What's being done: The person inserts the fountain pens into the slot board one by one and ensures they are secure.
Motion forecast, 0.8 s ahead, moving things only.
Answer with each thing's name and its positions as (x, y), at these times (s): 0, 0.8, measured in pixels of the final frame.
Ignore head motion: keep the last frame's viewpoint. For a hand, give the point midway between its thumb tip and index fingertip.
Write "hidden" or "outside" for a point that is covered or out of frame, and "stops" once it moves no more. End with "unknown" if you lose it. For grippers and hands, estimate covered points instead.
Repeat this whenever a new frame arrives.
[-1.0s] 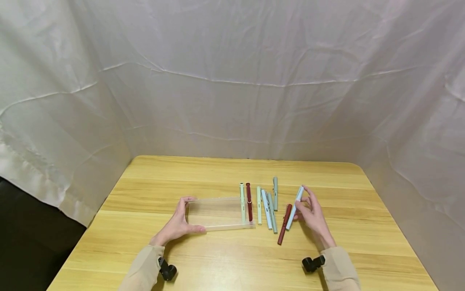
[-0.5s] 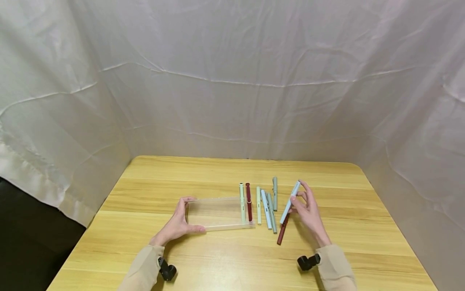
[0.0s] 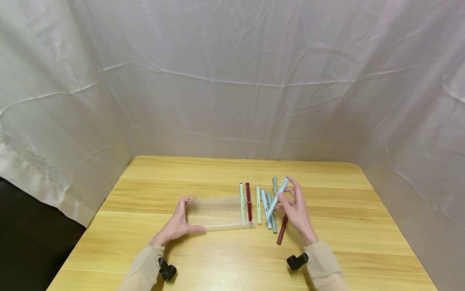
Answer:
light blue fountain pen: (277, 198) (260, 199)
right hand: (284, 185) (265, 187)

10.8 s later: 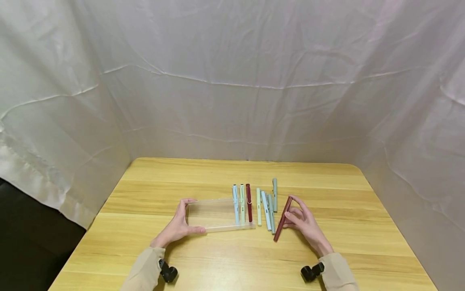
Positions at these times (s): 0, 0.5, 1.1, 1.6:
dark red fountain pen: (283, 219) (278, 212) (269, 203) (260, 199)
right hand: (289, 204) (286, 198) (276, 190) (265, 187)

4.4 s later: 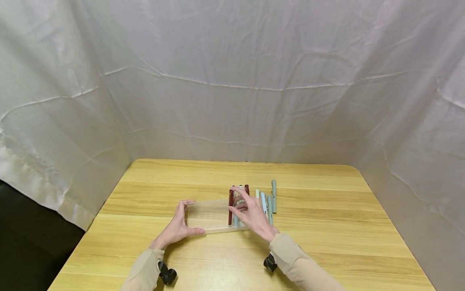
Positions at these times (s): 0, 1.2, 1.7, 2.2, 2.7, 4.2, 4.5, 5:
right hand: (231, 199) (230, 200) (228, 197) (228, 195) (228, 195) (280, 197) (279, 198) (279, 201)

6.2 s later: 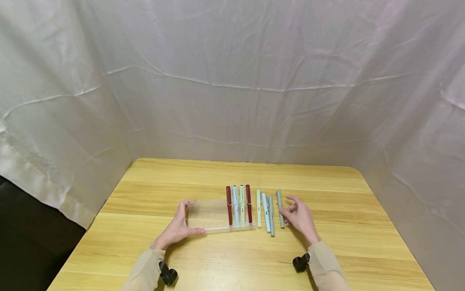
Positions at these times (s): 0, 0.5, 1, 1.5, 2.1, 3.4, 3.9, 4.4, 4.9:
gray-green fountain pen: (280, 209) (280, 209) (280, 210) (281, 211) (283, 210) (276, 203) (271, 203) (261, 201) (249, 201)
right hand: (284, 203) (280, 199) (282, 201) (284, 201) (286, 200) (280, 191) (277, 189) (267, 188) (254, 189)

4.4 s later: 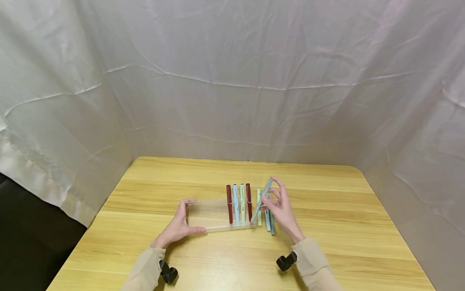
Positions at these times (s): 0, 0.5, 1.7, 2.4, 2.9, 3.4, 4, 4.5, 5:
gray-green fountain pen: (261, 200) (249, 200) (228, 206) (226, 209) (224, 209) stops
right hand: (267, 187) (254, 188) (231, 197) (226, 202) (224, 202) (223, 201) (224, 198) stops

